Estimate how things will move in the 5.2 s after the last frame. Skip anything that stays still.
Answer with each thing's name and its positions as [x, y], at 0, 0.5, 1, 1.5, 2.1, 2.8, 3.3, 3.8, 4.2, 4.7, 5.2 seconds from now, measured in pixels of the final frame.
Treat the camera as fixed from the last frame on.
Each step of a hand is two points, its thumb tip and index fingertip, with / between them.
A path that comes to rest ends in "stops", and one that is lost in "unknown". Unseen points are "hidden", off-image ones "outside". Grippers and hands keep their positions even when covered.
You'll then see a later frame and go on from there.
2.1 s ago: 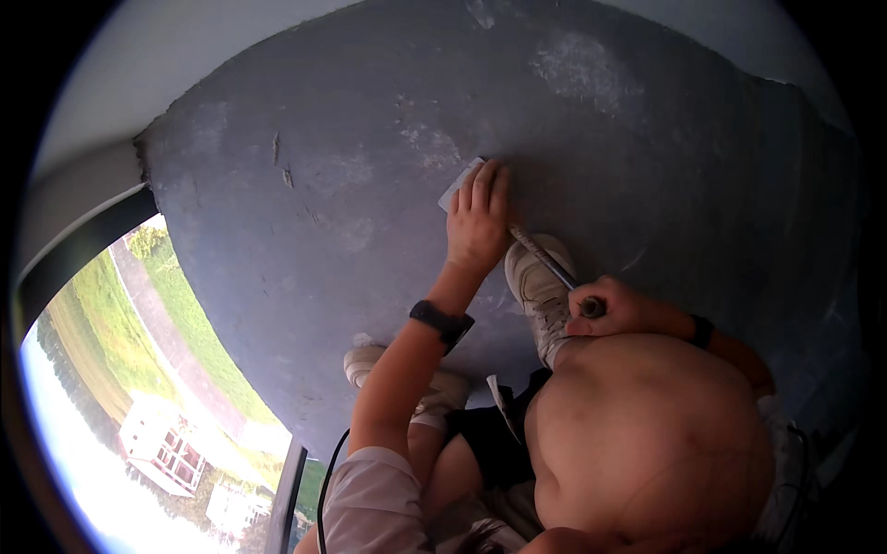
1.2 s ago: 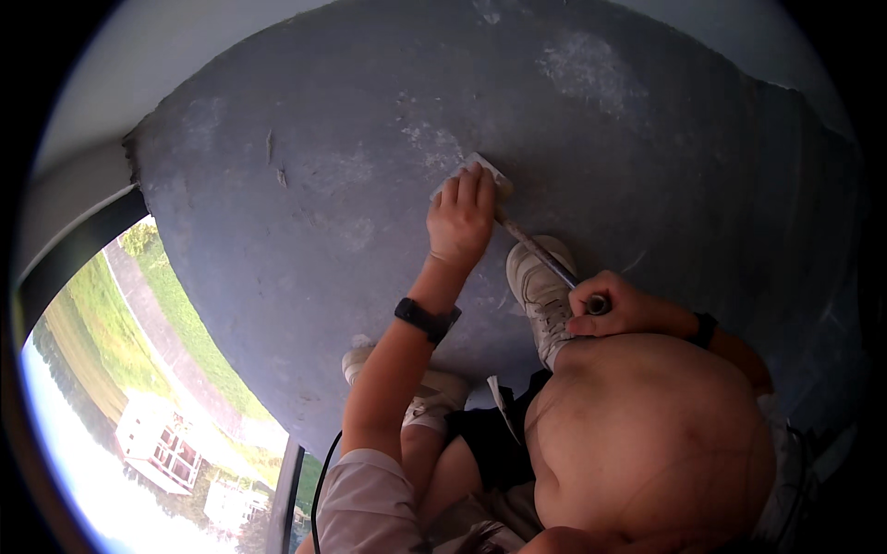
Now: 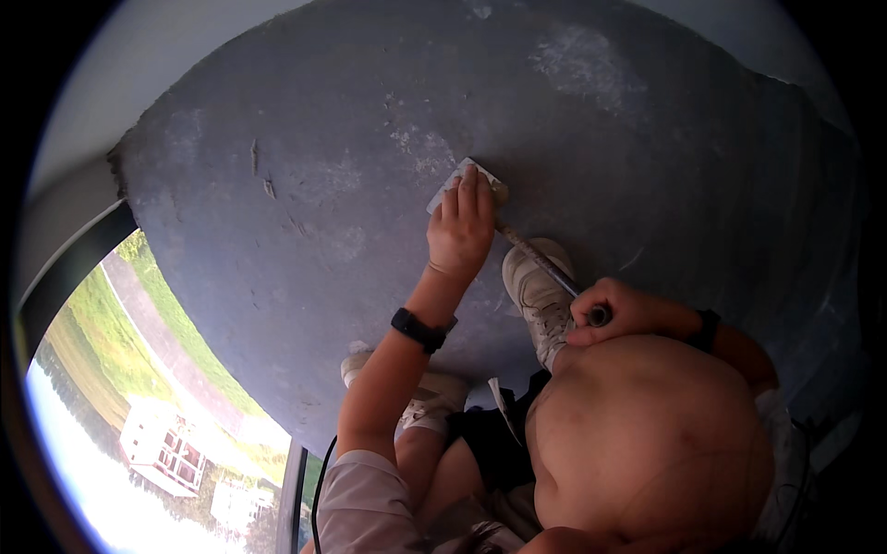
long-handled metal scraper: [509, 234] [508, 233] [512, 232] [517, 232] [522, 243] [535, 234] [537, 230] stops
left hand: [473, 195]/[480, 171] [475, 191]/[481, 172] [503, 204]/[507, 187] [517, 194]/[509, 198] [519, 215]/[515, 218] [526, 204]/[525, 208] [530, 206]/[529, 208] [535, 207]/[533, 205] [538, 206]/[537, 204] [541, 202]/[537, 203] [549, 210]/[535, 213]
right hand: [568, 346]/[600, 337] [573, 341]/[607, 335] [576, 332]/[610, 327] [573, 318]/[605, 312] [578, 320]/[586, 314] [588, 290]/[580, 251] [593, 286]/[580, 248] [596, 287]/[581, 245] [599, 285]/[586, 245] [600, 282]/[589, 243] [591, 289]/[578, 246]

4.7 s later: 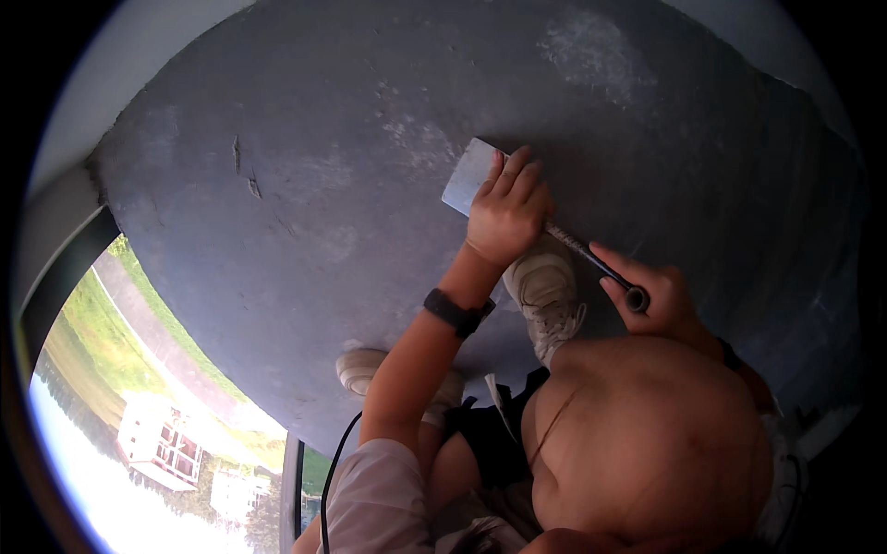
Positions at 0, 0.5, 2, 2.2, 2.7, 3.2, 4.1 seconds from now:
long-handled metal scraper: [547, 226] [544, 231] [538, 209] [537, 205] [544, 200] [528, 226] [515, 147]
left hand: [542, 197]/[538, 198] [550, 205]/[535, 208] [522, 171]/[534, 153] [520, 164]/[533, 147] [525, 157]/[539, 135] [501, 186]/[525, 160] [488, 105]/[515, 83]
right hand: [603, 283]/[593, 244] [594, 290]/[582, 246] [604, 276]/[596, 236] [603, 268]/[595, 230] [608, 274]/[597, 236] [590, 290]/[582, 256] [583, 214]/[577, 179]

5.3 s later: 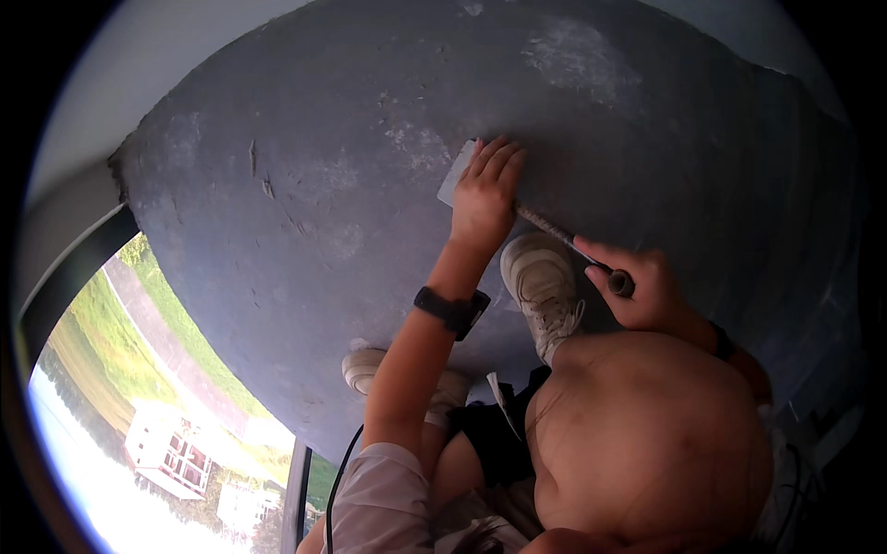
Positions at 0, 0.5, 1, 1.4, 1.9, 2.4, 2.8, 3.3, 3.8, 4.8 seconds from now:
long-handled metal scraper: [524, 213] [526, 211] [502, 140] [539, 231] [524, 209] [524, 209] [527, 205] [531, 202] [534, 199] [539, 193]
left hand: [503, 179]/[525, 151] [509, 178]/[524, 150] [478, 101]/[495, 69] [518, 197]/[531, 162] [501, 179]/[523, 146] [502, 175]/[524, 144] [503, 174]/[524, 143] [504, 169]/[523, 139] [504, 168]/[522, 135] [505, 163]/[523, 128]
right hand: [590, 272]/[578, 241] [593, 267]/[579, 234] [576, 205]/[558, 168] [601, 289]/[591, 259] [587, 268]/[575, 236] [586, 264]/[574, 231] [592, 259]/[579, 226] [599, 254]/[583, 222] [602, 249]/[586, 219] [604, 236]/[590, 209]

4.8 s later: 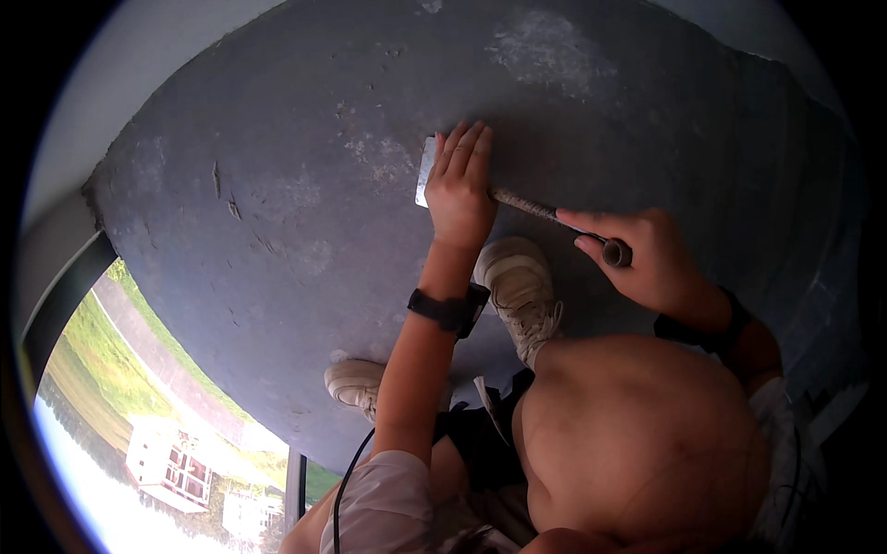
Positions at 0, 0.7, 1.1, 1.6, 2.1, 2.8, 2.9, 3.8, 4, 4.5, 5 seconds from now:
long-handled metal scraper: [509, 198] [513, 190] [520, 180] [503, 211] [497, 226] [504, 214] [504, 213] [513, 198] [516, 195] [501, 213] [511, 211]
left hand: [473, 166]/[490, 128] [474, 159]/[487, 122] [478, 150]/[483, 113] [473, 174]/[489, 140] [464, 186]/[472, 150] [471, 172]/[481, 142] [472, 172]/[480, 142] [472, 160]/[476, 129] [473, 159]/[474, 126] [467, 172]/[476, 139] [473, 170]/[480, 139]
right hand: [578, 242]/[562, 214] [582, 229]/[565, 203] [587, 208]/[572, 187] [571, 265]/[553, 233] [560, 289]/[546, 249] [567, 274]/[552, 236] [570, 272]/[554, 234] [584, 247]/[559, 213] [590, 241]/[562, 206] [567, 273]/[549, 234] [584, 256]/[561, 219]

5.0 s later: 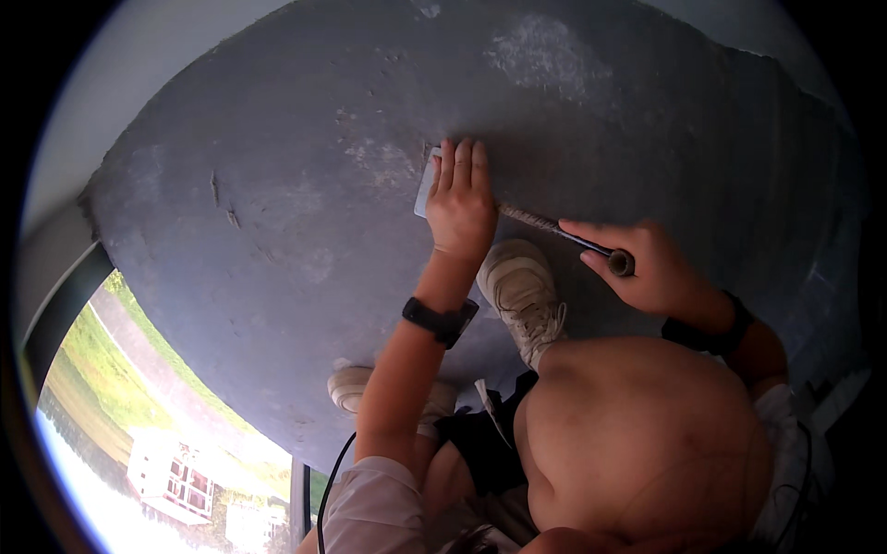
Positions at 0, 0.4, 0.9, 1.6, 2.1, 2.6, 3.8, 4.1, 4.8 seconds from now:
long-handled metal scraper: [513, 213] [518, 209] [520, 204] [524, 187] [515, 189] [499, 232] [499, 245] [498, 243] [495, 236]
left hand: [473, 174]/[479, 143] [477, 171]/[479, 139] [478, 170]/[477, 137] [475, 165]/[474, 128] [468, 162]/[470, 128] [468, 200]/[472, 162] [473, 209]/[483, 180] [473, 205]/[482, 177] [472, 197]/[476, 167]
right hand: [587, 256]/[563, 220] [594, 252]/[569, 219] [598, 244]/[572, 213] [595, 217]/[574, 191] [584, 220]/[563, 189] [560, 291]/[546, 250] [570, 316]/[554, 264] [584, 331]/[560, 266] [581, 327]/[553, 259]

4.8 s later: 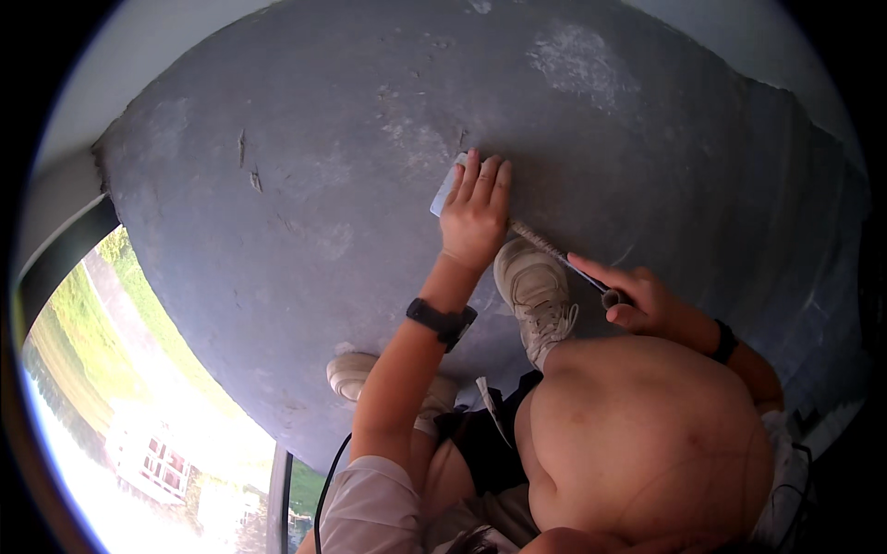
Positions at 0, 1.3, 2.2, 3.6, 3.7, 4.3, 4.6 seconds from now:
right hand: [599, 320]/[573, 255] [600, 320]/[579, 258] [585, 283]/[568, 243] [603, 282]/[584, 246] [606, 279]/[586, 243] [595, 283]/[580, 247] [602, 272]/[583, 237]

